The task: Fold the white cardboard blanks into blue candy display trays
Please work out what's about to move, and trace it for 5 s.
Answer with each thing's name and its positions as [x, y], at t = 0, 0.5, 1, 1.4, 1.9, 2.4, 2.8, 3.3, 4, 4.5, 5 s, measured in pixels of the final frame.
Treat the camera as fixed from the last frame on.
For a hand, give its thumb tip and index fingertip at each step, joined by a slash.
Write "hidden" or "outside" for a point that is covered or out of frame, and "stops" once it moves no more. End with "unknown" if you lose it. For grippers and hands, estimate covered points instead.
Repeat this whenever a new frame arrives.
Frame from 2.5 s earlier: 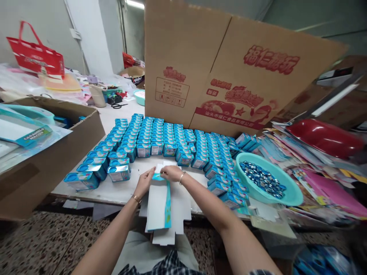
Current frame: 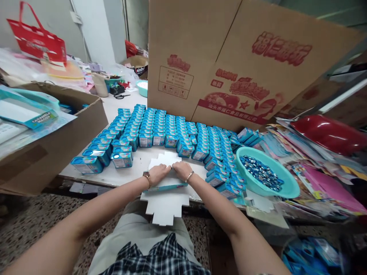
white and blue cardboard tray: [166, 181] [165, 183] [165, 183] [179, 119] [183, 121] stops
white and blue cardboard tray: [165, 204] [165, 204] [165, 204] [165, 204] [166, 186] [161, 185] [167, 182] [162, 181] [162, 189] [164, 192] [166, 191]
left hand: [166, 173]/[171, 169] [160, 176]/[159, 174] [155, 173]/[158, 174] [144, 152]/[140, 144] [156, 179]/[149, 167] [151, 159]/[149, 154] [156, 158]/[152, 152] [150, 159]/[156, 152] [158, 152]/[160, 152] [161, 150]/[164, 149] [161, 149]/[164, 151]
right hand: [176, 170]/[173, 168] [174, 173]/[173, 171] [175, 172]/[172, 172] [191, 119]/[193, 113] [180, 175]/[188, 168] [184, 165]/[184, 158] [184, 164]/[184, 156] [186, 163]/[183, 151] [174, 157]/[173, 153] [167, 156]/[165, 155] [165, 162]/[164, 162]

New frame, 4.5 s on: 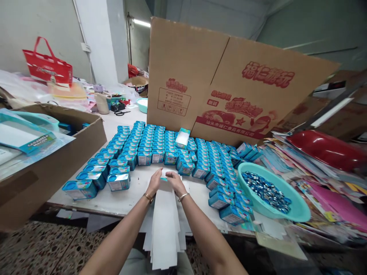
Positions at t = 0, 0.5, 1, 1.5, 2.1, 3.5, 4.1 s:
white and blue cardboard tray: [165, 222] [167, 220] [154, 214] [153, 211] [158, 208] [166, 214] [163, 217]
left hand: [161, 170]/[164, 168] [161, 168]/[164, 170] [158, 192]/[160, 185] [161, 200]/[162, 190] [150, 197]/[154, 198] [159, 183]/[161, 179] [162, 183]/[163, 179]
right hand: [167, 176]/[165, 174] [165, 182]/[163, 182] [169, 184]/[170, 183] [167, 191]/[168, 187] [160, 197]/[161, 194] [174, 175]/[170, 181] [166, 189]/[165, 187]

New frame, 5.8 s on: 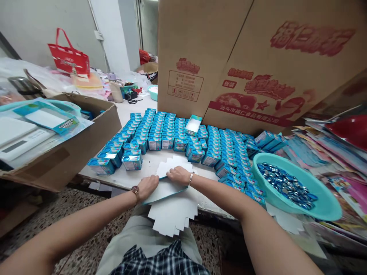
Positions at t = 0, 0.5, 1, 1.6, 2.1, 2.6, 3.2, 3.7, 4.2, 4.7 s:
white and blue cardboard tray: [165, 188] [165, 186] [216, 116] [205, 131] stops
white and blue cardboard tray: [174, 212] [174, 212] [174, 212] [173, 195] [170, 195] [161, 179] [166, 192] [170, 197] [170, 199] [161, 194]
left hand: [153, 181]/[156, 182] [153, 178]/[156, 177] [162, 170]/[160, 166] [163, 183]/[156, 169] [158, 180]/[157, 170] [149, 167]/[162, 161] [150, 155]/[163, 151] [165, 158]/[164, 156] [167, 159]/[170, 156] [163, 177]/[169, 172]
right hand: [171, 175]/[170, 176] [172, 193]/[170, 191] [211, 119]/[215, 117] [183, 183]/[194, 174] [188, 175]/[197, 171] unknown

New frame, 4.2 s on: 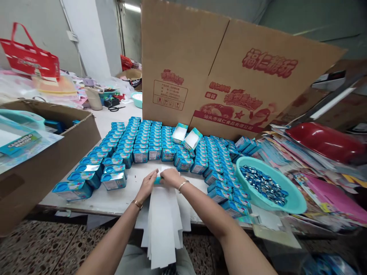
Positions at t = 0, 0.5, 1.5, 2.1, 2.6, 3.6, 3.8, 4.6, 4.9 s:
white and blue cardboard tray: [162, 220] [151, 214] [152, 204] [162, 208] [164, 214] [154, 209] [161, 210] stops
left hand: [157, 173]/[159, 169] [153, 194]/[159, 187] [148, 195]/[151, 197] [152, 191]/[148, 177] [158, 181]/[152, 173] [153, 202]/[157, 192] [153, 200]/[160, 189] [148, 202]/[152, 203] [146, 204]/[150, 204]
right hand: [161, 181]/[163, 178] [169, 183]/[169, 180] [164, 191]/[164, 187] [168, 195]/[166, 174] [167, 178]/[165, 184] [171, 186]/[169, 185] [176, 192]/[174, 188] [167, 194]/[167, 194] [167, 194]/[166, 194]

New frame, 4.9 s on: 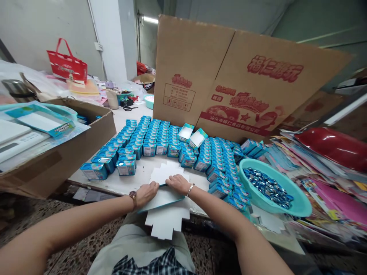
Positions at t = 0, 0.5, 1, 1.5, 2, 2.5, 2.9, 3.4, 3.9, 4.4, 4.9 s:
white and blue cardboard tray: [162, 197] [209, 137] [219, 143] stops
white and blue cardboard tray: [167, 218] [167, 218] [168, 192] [163, 193] [164, 200] [164, 200] [162, 201] [153, 197] [153, 192] [160, 191] [162, 197]
left hand: [152, 187]/[155, 189] [152, 167]/[146, 158] [160, 182]/[151, 171] [154, 165]/[158, 159] [164, 159]/[164, 160] [163, 158]/[168, 161] [165, 160]/[168, 161] [158, 183]/[162, 181] [147, 186]/[151, 184] [147, 171]/[146, 162] [158, 174]/[152, 163]
right hand: [170, 182]/[169, 183] [217, 142]/[221, 139] [179, 177]/[189, 172] [184, 168]/[182, 159] [177, 165]/[177, 160] [170, 165]/[170, 167] [167, 171]/[165, 170] [176, 179]/[177, 178] [168, 179]/[167, 177] [168, 184]/[162, 175] [168, 185]/[167, 172]

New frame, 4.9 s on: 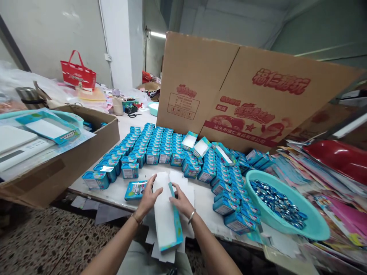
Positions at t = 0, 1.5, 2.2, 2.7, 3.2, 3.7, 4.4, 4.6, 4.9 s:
white and blue cardboard tray: [167, 214] [166, 217] [159, 208] [165, 204] [165, 212] [166, 215] [169, 213] [189, 175] [221, 147]
left hand: [161, 187]/[156, 174] [166, 180]/[169, 179] [160, 193]/[166, 188] [171, 196]/[172, 191] [157, 200]/[160, 201] [157, 204]/[160, 203] [156, 221]/[159, 222] [173, 198]/[176, 182] [165, 194]/[163, 182]
right hand: [172, 199]/[171, 184] [169, 190]/[169, 187] [178, 194]/[178, 191] [174, 191]/[173, 187] [179, 199]/[177, 197] [179, 204]/[179, 204] [182, 201]/[183, 201] [208, 173]/[207, 173] [228, 150]/[230, 147]

